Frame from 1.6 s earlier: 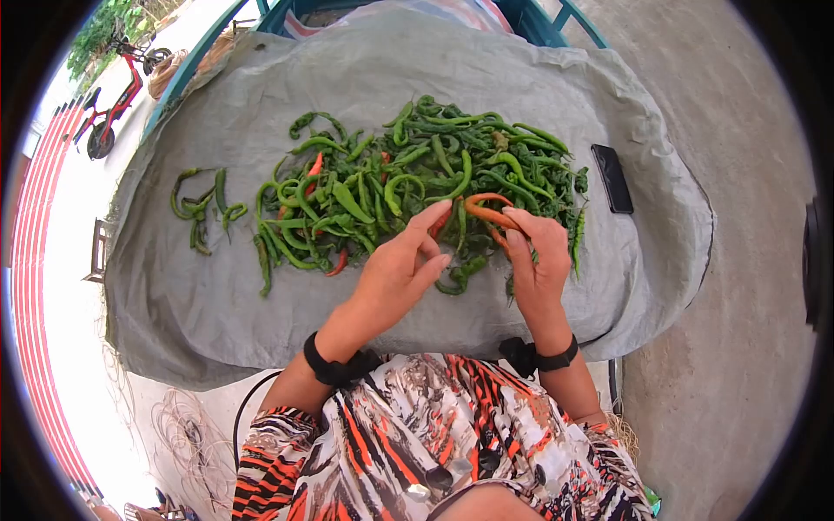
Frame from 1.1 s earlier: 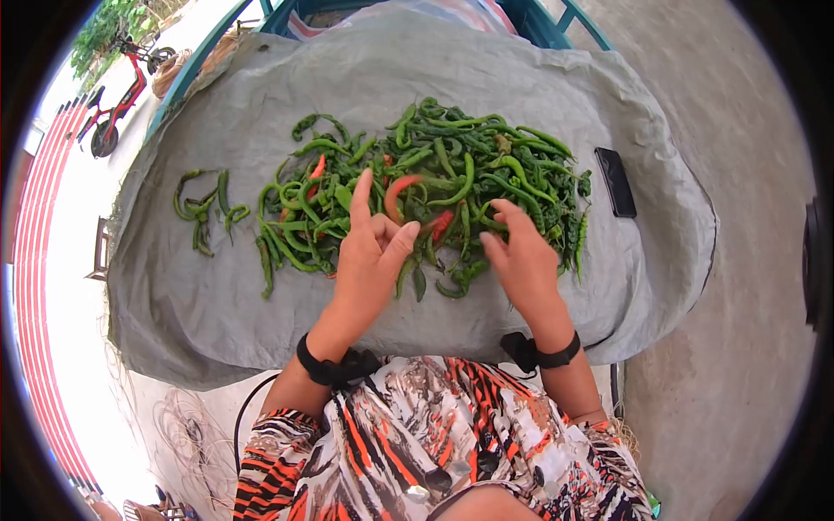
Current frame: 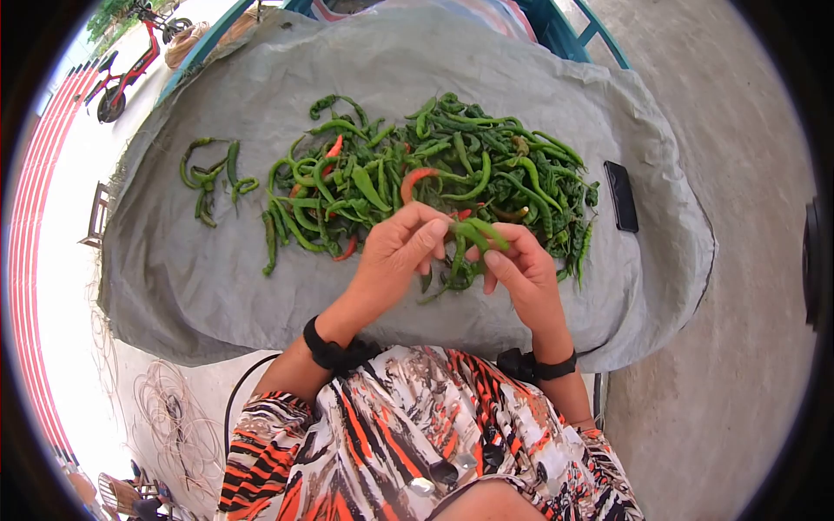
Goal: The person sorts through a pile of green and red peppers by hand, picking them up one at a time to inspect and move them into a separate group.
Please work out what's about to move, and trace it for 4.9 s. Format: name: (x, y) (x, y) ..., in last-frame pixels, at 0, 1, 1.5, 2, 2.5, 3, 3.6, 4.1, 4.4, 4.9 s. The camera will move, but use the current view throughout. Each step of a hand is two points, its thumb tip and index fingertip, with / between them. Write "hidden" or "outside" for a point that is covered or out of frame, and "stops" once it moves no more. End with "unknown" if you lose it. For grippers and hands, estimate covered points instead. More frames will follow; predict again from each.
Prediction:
long light green pepper: (485, 231) (458, 208) (476, 238) (439, 175) (438, 172) hidden hidden hidden hidden hidden
orange and green pepper: hidden hidden hidden (512, 246) (519, 229) (439, 166) (437, 160) stops
curved green pepper: hidden hidden hidden hidden hidden hidden (569, 217) (454, 235) stops
slim green pepper: hidden hidden hidden hidden hidden hidden hidden (499, 268) (515, 214) hidden
left hand: (438, 220)/(448, 226) (447, 247)/(449, 215) (458, 231)/(464, 221) (433, 190)/(428, 160) (472, 252)/(481, 217) (447, 219)/(436, 188) (457, 248)/(463, 220) (425, 197)/(445, 211) (434, 195)/(418, 164) (428, 211)/(435, 201)
right hand: (491, 251)/(485, 226) (477, 248)/(487, 214) (497, 249)/(498, 218) (522, 263)/(530, 244) (555, 241)/(543, 224) (538, 212)/(559, 183) (563, 226)/(565, 211) (493, 272)/(492, 259) (508, 230)/(510, 206) (510, 178)/(504, 153)

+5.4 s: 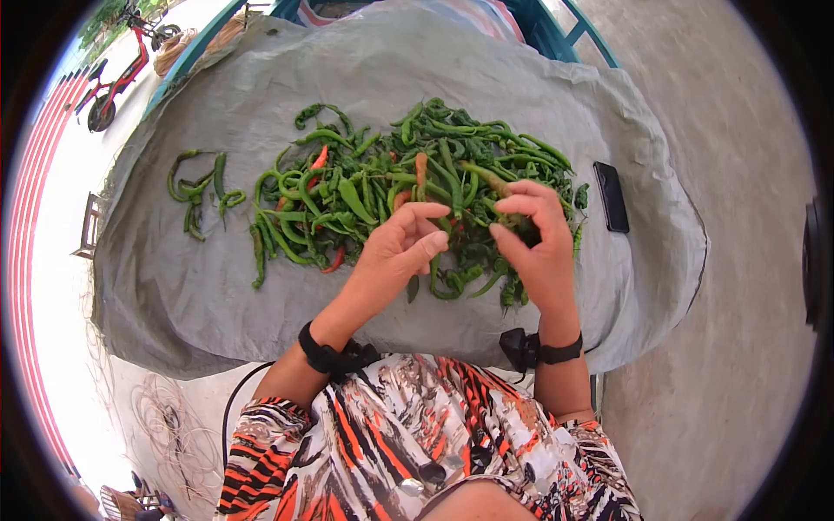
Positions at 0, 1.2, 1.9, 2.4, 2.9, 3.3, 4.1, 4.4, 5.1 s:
brownish green pepper: (486, 177) (436, 169) (436, 169) (436, 169) (436, 169) (436, 169) (436, 169) (436, 169) hidden
long dark green pepper: hidden hidden (512, 140) (496, 210) (451, 192) hidden hidden hidden hidden
thick dark green pepper: hidden hidden hidden hidden hidden hidden (454, 132) (471, 121) (437, 194)
left hand: (440, 230)/(446, 214) (461, 258)/(466, 246) (426, 228)/(434, 217) (446, 206)/(456, 195) (386, 176)/(410, 176) (456, 215)/(457, 190) (423, 214)/(429, 201) (415, 219)/(422, 208) (394, 183)/(412, 182)
right hand: (500, 230)/(504, 207) (470, 204)/(468, 183) (514, 148)/(519, 134) (527, 219)/(514, 207) (521, 222)/(500, 225) (531, 216)/(505, 218) (461, 144)/(449, 122) (484, 136)/(475, 113) (490, 216)/(492, 189)

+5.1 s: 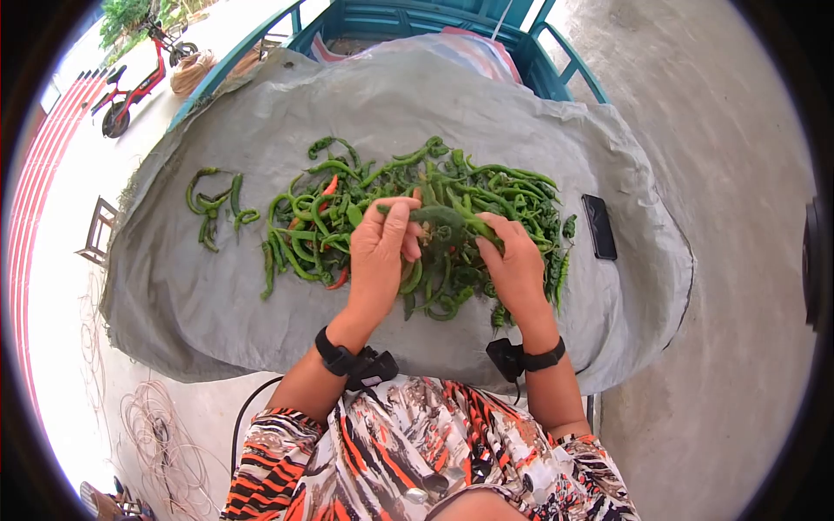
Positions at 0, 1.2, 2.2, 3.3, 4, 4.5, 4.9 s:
tapered light green pepper: (480, 228) (504, 236) (392, 195) (387, 200) stops
broad dark green pepper: hidden hidden (489, 238) (488, 202) (445, 185) stops
long bright green pepper: hidden hidden hidden hidden hidden (493, 231) (489, 212)
left hand: (400, 205)/(415, 206) (430, 219)/(431, 211) (357, 165)/(375, 159) (468, 230)/(454, 177) (468, 232)/(461, 192) (465, 252)/(470, 233) (474, 209)/(481, 206)
right hand: (483, 240)/(485, 216) (492, 240)/(510, 211) (485, 263)/(502, 226) (535, 224)/(523, 225) (500, 236)/(519, 207) (510, 239)/(510, 218) (508, 234)/(506, 214)

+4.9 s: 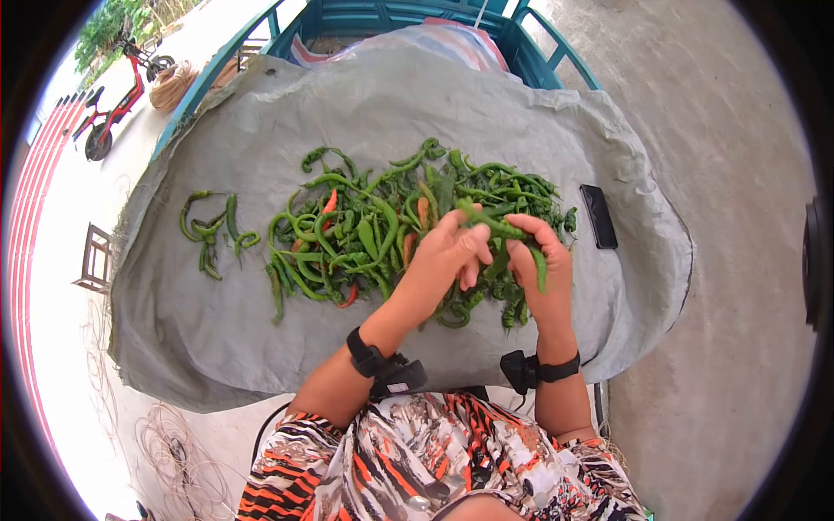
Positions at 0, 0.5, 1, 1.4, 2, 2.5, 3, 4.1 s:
long bright green pepper: (493, 224) (434, 202) hidden hidden hidden hidden hidden hidden
long curved green pepper: (540, 264) (556, 249) (562, 258) (446, 227) hidden hidden hidden hidden
left hand: (478, 226)/(483, 217) (441, 206)/(423, 191) (492, 265)/(476, 256) (485, 244)/(487, 229) (499, 244)/(489, 227) (513, 248)/(491, 233) (503, 252)/(492, 230) (396, 292)/(385, 269)
right hand: (512, 244)/(509, 224) (529, 237)/(530, 217) (531, 233)/(527, 218) (498, 253)/(492, 228) (561, 228)/(527, 223) (571, 234)/(583, 215) (552, 266)/(560, 251) (544, 290)/(547, 270)

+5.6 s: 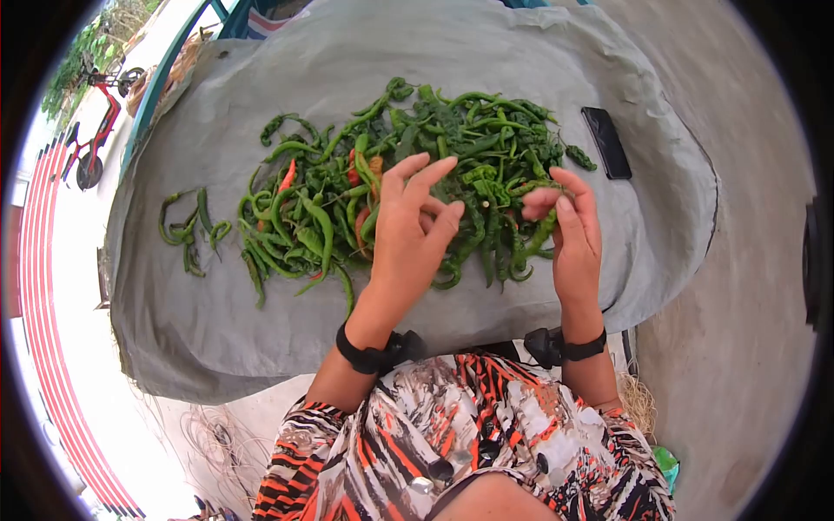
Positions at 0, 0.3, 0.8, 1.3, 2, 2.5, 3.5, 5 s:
thin wrinkled light green pepper: (542, 231) (510, 234) (502, 276) (482, 278) stops
stubby dark green pepper: hidden hidden (535, 146) (533, 115) (427, 161) hidden hidden hidden
plump dark green pepper: hidden hidden hidden hidden (540, 211) (531, 216) (510, 183) hidden
left hand: (458, 205)/(449, 166) (501, 234)/(501, 217) (518, 253)/(524, 233) (528, 239)/(530, 223) (459, 161)/(446, 143) (510, 185)/(509, 177) (500, 203)/(501, 165) (487, 197)/(477, 153)
right hand: (564, 200)/(552, 175) (531, 177)/(522, 158) (530, 164)/(543, 128) (544, 153)/(546, 121) (541, 172)/(510, 182) (538, 176)/(502, 196) (529, 186)/(517, 180) (523, 113)/(535, 107)

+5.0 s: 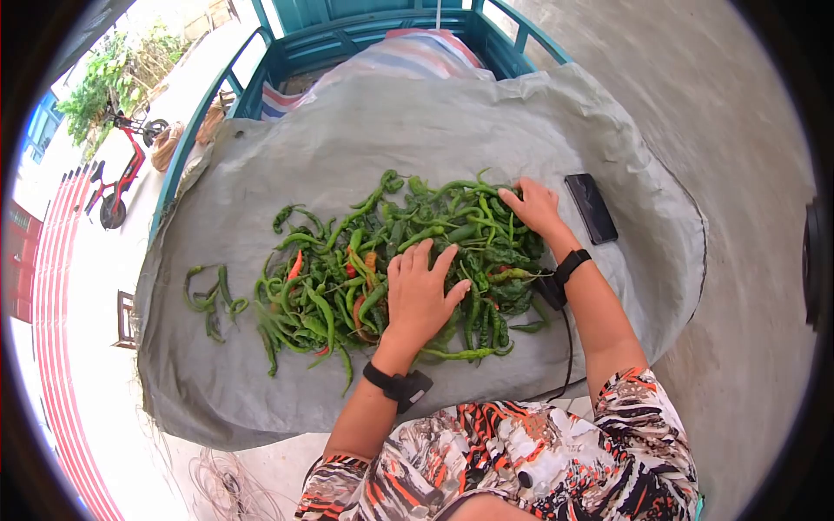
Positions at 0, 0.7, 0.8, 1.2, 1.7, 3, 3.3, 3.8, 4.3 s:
straight green pepper: hidden (468, 263) (462, 281) (455, 264) (473, 281) (474, 288) (458, 269) hidden hidden
slender green pepper: hidden hidden hidden hidden hidden (512, 206) (556, 210) (499, 234) hidden
left hand: (464, 284)/(452, 246) (451, 281)/(439, 242) (446, 285)/(441, 252) (447, 279)/(437, 260) (444, 281)/(444, 262) (449, 296)/(451, 284) (439, 284)/(439, 268) (444, 286)/(446, 266) (451, 296)/(449, 277)
right hand: (504, 195)/(516, 185) (478, 282)/(472, 252) (463, 298)/(453, 272) (478, 260)/(473, 247) (541, 226)/(534, 217) (511, 233)/(518, 223) (548, 236)/(560, 222) (527, 248)/(527, 236) (493, 260)/(493, 250)

